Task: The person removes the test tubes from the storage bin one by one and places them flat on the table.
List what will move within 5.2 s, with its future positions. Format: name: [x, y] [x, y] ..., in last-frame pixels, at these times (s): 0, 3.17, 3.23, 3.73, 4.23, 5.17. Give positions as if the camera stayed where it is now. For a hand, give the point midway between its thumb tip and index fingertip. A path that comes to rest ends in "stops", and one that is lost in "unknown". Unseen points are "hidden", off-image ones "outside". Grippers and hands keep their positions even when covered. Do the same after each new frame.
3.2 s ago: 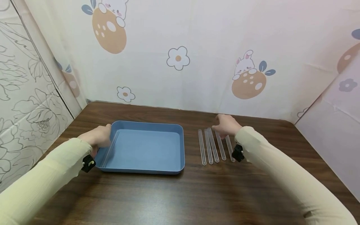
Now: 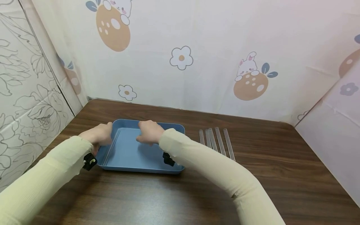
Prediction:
clear test tube: [112, 146] [112, 146] [112, 146] [116, 149] [124, 145] [135, 138]
right hand: [142, 133] [116, 141] [116, 141] [114, 145] [120, 136] [132, 131]

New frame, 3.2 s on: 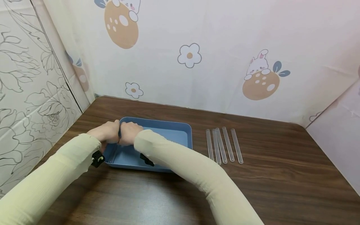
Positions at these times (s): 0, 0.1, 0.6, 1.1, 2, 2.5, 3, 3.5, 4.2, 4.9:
clear test tube: [118, 146] [118, 146] [123, 147] [131, 143] [142, 137] [146, 134] [153, 129] [164, 125] [177, 123] [192, 122]
right hand: [123, 139] [123, 139] [121, 143] [127, 134] [139, 129] [144, 125] [153, 121] [164, 118] [177, 115] [193, 113]

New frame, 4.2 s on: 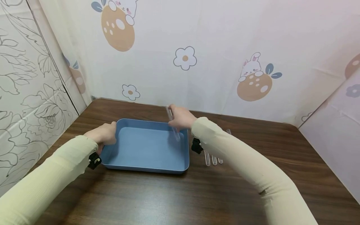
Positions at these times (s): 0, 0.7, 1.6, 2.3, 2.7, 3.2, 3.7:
clear test tube: [173, 124] [188, 123] [203, 126] [213, 128] [221, 130] [227, 132] [235, 136]
right hand: [174, 116] [189, 114] [206, 117] [216, 119] [225, 121] [231, 123] [240, 128]

